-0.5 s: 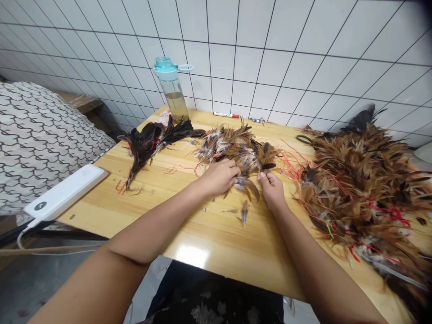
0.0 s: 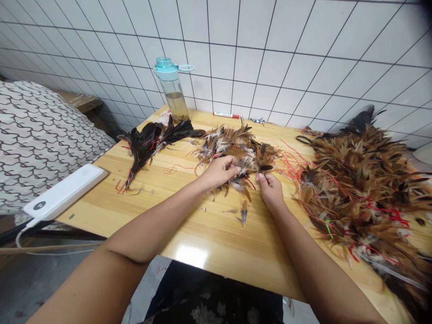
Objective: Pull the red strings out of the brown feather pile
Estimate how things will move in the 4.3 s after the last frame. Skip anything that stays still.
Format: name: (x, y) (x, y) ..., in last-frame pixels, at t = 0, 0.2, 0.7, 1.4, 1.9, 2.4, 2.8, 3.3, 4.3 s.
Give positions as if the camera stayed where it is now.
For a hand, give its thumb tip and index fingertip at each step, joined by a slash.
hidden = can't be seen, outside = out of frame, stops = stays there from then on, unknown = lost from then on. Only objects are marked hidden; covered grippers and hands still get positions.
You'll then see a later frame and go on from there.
small bunch of brown feathers: (263, 169) (259, 171) (252, 172) (250, 173) stops
left hand: (241, 170)/(236, 171) (248, 176)/(243, 177) (247, 177)/(243, 176) (251, 180)/(246, 177) (253, 183)/(245, 182) (253, 182)/(247, 181) (251, 182)/(246, 181) (246, 183)/(243, 182) (246, 179)/(247, 178)
right hand: (258, 174)/(257, 181) (255, 176)/(255, 184) (252, 179)/(253, 186) (248, 179)/(251, 188) (250, 179)/(254, 187) (252, 178)/(256, 187) (252, 179)/(253, 186) (252, 178)/(250, 185) (247, 180)/(246, 186)

